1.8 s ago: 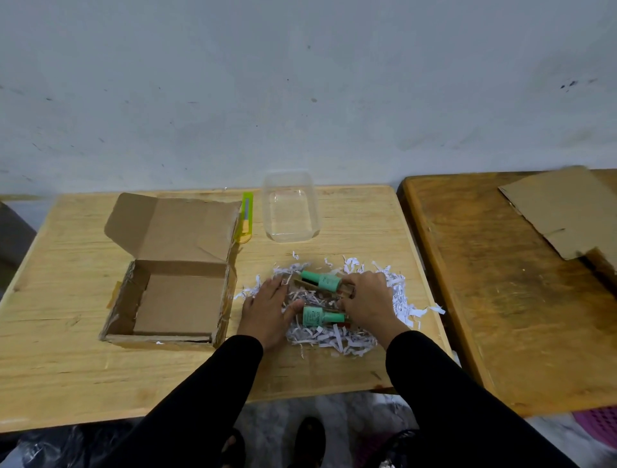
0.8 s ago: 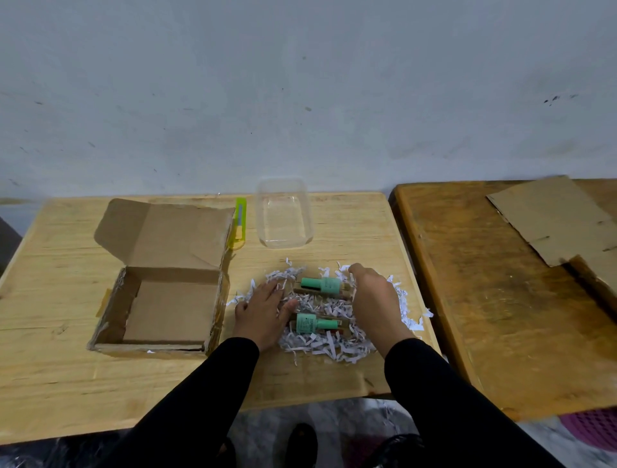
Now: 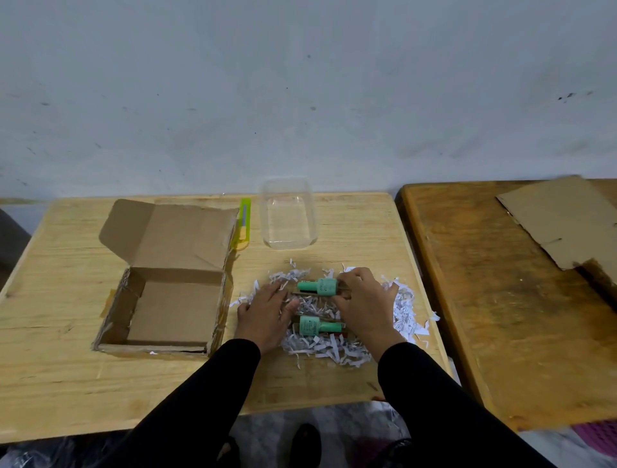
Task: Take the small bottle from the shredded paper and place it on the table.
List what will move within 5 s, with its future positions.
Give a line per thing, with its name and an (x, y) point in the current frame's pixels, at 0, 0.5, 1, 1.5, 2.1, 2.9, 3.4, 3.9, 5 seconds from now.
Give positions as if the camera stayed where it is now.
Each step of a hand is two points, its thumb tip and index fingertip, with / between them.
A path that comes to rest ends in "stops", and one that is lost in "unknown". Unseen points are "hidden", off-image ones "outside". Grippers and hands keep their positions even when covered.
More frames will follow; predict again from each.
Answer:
small bottle with green cap and label: (321, 288) (334, 260) (357, 230) stops
small bottle with green cap and label: (319, 327) (319, 327) (319, 327) (319, 327) (318, 326) (326, 294) (339, 234) (345, 231) (340, 242)
left hand: (295, 298)/(287, 285) (294, 296)/(288, 287) (296, 293)/(289, 286) (288, 294)/(287, 284) (309, 331)/(307, 306) (306, 325)/(293, 293) (305, 303)/(297, 287) (307, 299)/(297, 275) (306, 293)/(297, 275)
right hand: (334, 295)/(339, 279) (342, 273)/(351, 258) (361, 240)/(372, 232) (363, 247)/(375, 237) (341, 350)/(336, 330) (342, 313)/(344, 291) (351, 253)/(363, 236) (352, 246)/(363, 237) (366, 266)/(360, 262)

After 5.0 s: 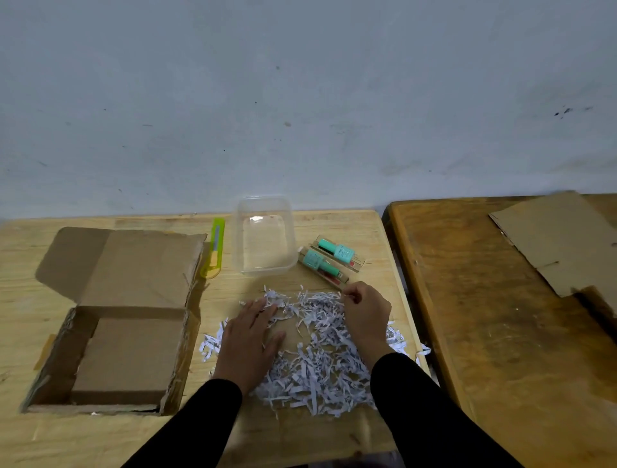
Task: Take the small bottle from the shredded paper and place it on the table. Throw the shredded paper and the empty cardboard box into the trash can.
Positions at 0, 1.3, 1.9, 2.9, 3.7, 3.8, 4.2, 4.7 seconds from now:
pile of white shredded paper: (314, 355) (317, 354) (307, 355) (409, 396) outside outside outside outside
left hand: (282, 330)/(274, 305) (301, 411)/(299, 321) (300, 378)/(305, 338) outside/(440, 458) outside outside outside outside
right hand: (351, 295)/(343, 290) (331, 408)/(354, 325) (306, 367)/(317, 324) outside/(452, 445) outside outside outside outside

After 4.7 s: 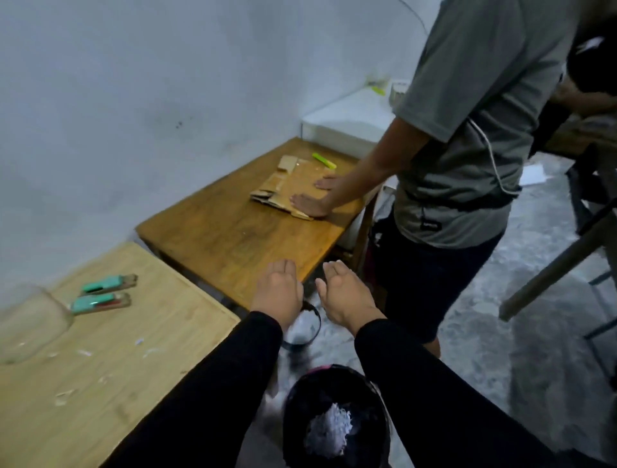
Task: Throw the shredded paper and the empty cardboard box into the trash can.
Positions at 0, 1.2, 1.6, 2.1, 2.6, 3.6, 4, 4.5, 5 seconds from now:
small bunch of paper scraps: hidden (96, 366) (99, 371) (104, 377) (108, 383) (163, 345) (170, 346) (162, 347) (175, 342)
left hand: (300, 283)/(289, 268) (103, 392)/(46, 393) (97, 348)/(59, 338) (114, 371)/(108, 353) (66, 419)/(51, 399) (132, 377)/(122, 363) stops
right hand: (318, 277)/(326, 263) (121, 380)/(147, 326) (113, 364)/(117, 321) (104, 369)/(119, 342) (100, 415)/(107, 351) (163, 343)/(164, 323) (175, 352)/(173, 329) (157, 358)/(151, 328) (167, 354)/(165, 353)

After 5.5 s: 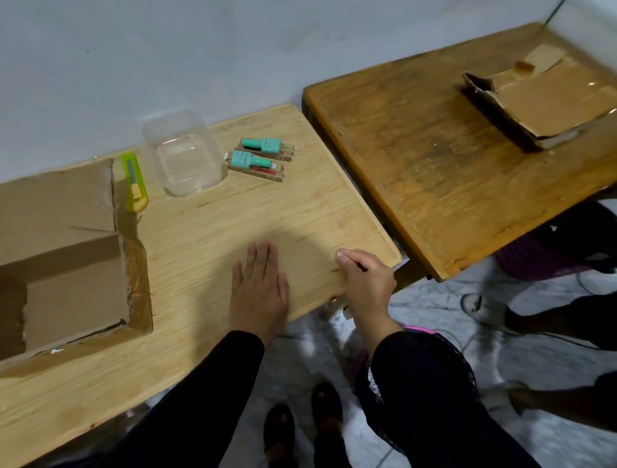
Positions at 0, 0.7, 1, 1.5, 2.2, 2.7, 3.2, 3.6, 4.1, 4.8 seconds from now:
open cardboard box: (67, 265) (67, 265) (67, 265) (67, 265) (67, 265) (63, 266) (70, 262) (89, 253) (103, 244) (211, 177)
small bunch of paper scraps: (340, 254) (445, 362) hidden hidden hidden hidden hidden hidden hidden hidden
left hand: (282, 274)/(271, 245) (324, 281)/(312, 256) (320, 284)/(310, 258) (271, 208)/(254, 173) outside (13, 332)/outside (48, 360)/outside (72, 337)/outside (93, 322)/(0, 263) (170, 302)/(103, 176)
right hand: (342, 255)/(341, 249) (463, 362)/(465, 355) (438, 358)/(457, 336) (376, 221)/(393, 179) (97, 213)/(122, 148) (41, 334)/(84, 255) (54, 350)/(92, 259) (94, 330)/(110, 244) (117, 314)/(133, 229) (210, 291)/(284, 190)

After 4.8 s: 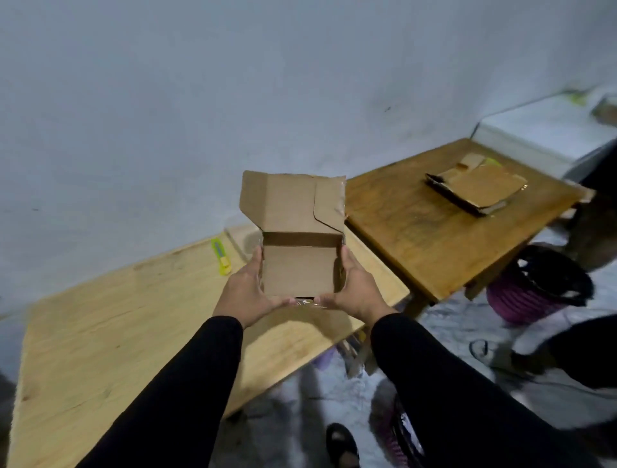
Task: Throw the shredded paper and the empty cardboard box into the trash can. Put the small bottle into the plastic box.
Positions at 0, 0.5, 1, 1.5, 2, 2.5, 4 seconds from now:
small bottle with green cap and label: (308, 227) (308, 227) (308, 227) (308, 227) (308, 227) (308, 227) (291, 216)
small bottle with green cap and label: (303, 239) (303, 239) (303, 239) (303, 239) (303, 239) (303, 239) (282, 217)
open cardboard box: (299, 241) (478, 334) (501, 396) (469, 422) (469, 422) hidden hidden
left hand: (299, 301)/(259, 241) (468, 393)/(444, 313) (500, 437)/(486, 373) (493, 361)/(482, 340) (460, 226)/(439, 212) (321, 200)/(300, 190) (269, 244)/(228, 233)
right hand: (313, 298)/(345, 243) (480, 403)/(541, 369) (506, 444)/(548, 422) (530, 388)/(543, 375) (501, 241)/(511, 221) (367, 203)/(372, 180) (280, 223)/(293, 210)

